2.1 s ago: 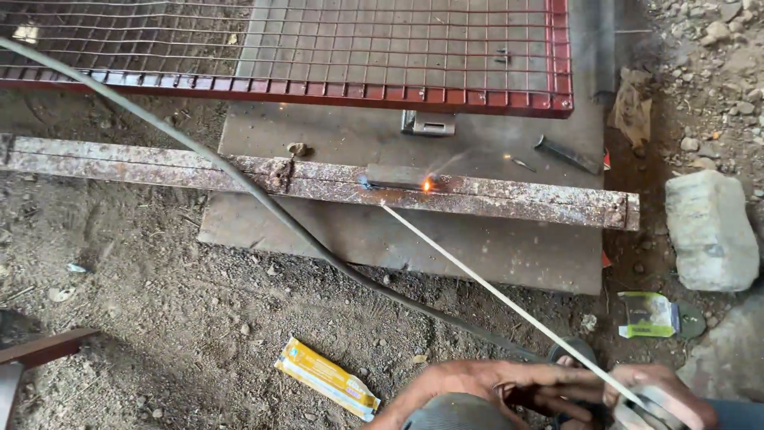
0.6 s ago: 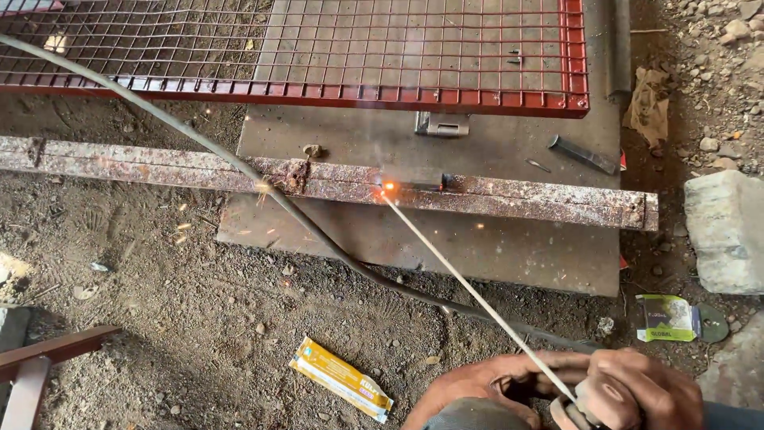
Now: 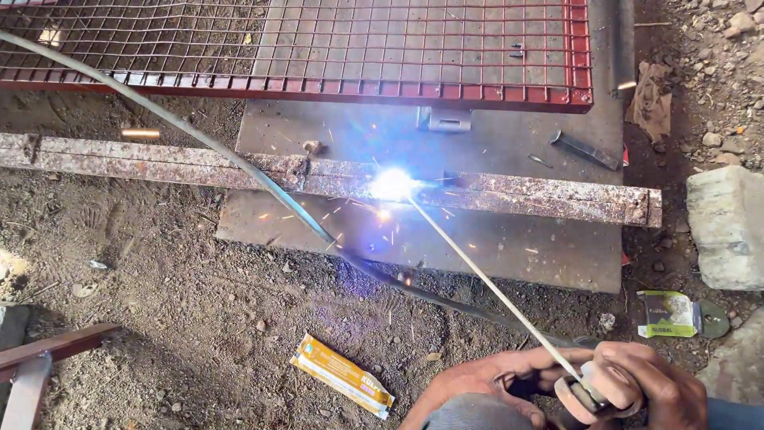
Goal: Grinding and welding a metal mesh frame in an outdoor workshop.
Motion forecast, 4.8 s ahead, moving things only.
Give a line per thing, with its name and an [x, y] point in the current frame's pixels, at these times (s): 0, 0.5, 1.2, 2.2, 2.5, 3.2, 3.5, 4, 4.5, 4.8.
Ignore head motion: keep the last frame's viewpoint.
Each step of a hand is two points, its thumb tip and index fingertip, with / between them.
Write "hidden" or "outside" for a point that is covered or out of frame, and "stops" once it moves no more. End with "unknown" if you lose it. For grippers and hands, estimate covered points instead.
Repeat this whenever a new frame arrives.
welding electrode holder with rod: [594, 392] [601, 396] [604, 408] [610, 393] [622, 415] [604, 392] [612, 415] [606, 392] [625, 426] [632, 429]
left hand: outside/[585, 366] outside/[587, 367] [521, 417]/[585, 373] outside/[582, 372] outside/[594, 375] [549, 429]/[581, 374] outside/[591, 378] [552, 429]/[582, 375] outside/[604, 386] outside/[610, 398]
right hand: [586, 399]/[620, 353] [589, 395]/[616, 353] [593, 395]/[626, 364] [595, 406]/[633, 353] [585, 408]/[618, 366] [586, 411]/[627, 355] [606, 400]/[627, 366] [592, 409]/[630, 357] [607, 407]/[634, 379] [627, 416]/[648, 388]

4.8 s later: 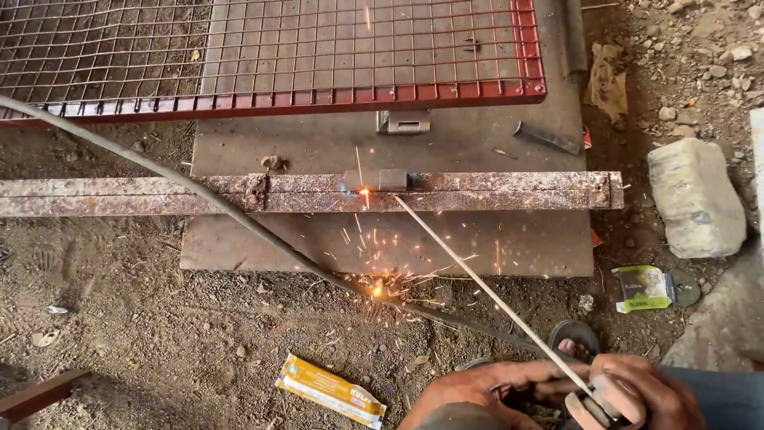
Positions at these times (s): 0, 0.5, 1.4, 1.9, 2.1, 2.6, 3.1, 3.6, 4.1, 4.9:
welding electrode holder with rod: [604, 404] [599, 396] [610, 407] [612, 387] [612, 379] [623, 403] [617, 388] [612, 411] [612, 392] [610, 398]
left hand: outside/[578, 380] outside/[573, 375] [518, 423]/[574, 380] outside/[577, 375] outside/[579, 379] outside/[580, 385] outside/[582, 377] outside/[576, 381] outside/[582, 378] outside/[577, 382]
right hand: [599, 392]/[615, 362] [601, 383]/[605, 353] [602, 392]/[608, 367] [612, 399]/[609, 357] [605, 405]/[617, 344] [601, 401]/[613, 374] [604, 403]/[615, 354] [598, 403]/[611, 367] [597, 423]/[609, 357] [595, 406]/[610, 363]

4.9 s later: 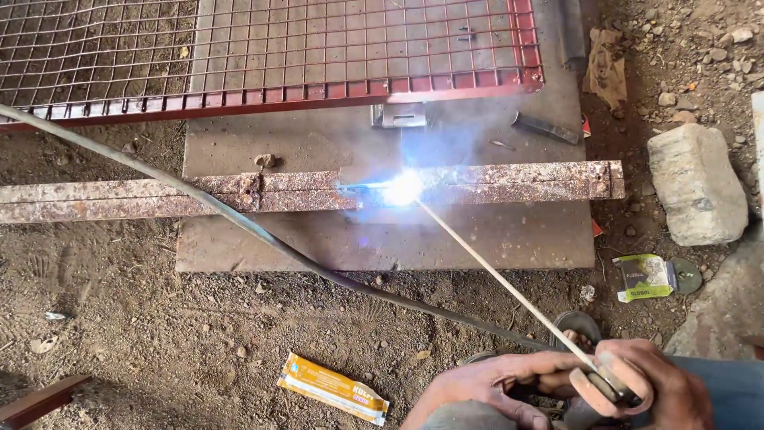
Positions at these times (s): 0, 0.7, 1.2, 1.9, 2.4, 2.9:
welding electrode holder with rod: [610, 383] [612, 404] [605, 376] [589, 390] [590, 379] [588, 388]
right hand: [595, 392]/[610, 349] [601, 394]/[609, 369] [589, 394]/[605, 340] [584, 391]/[612, 347] [582, 401]/[609, 340] [577, 395]/[607, 344]

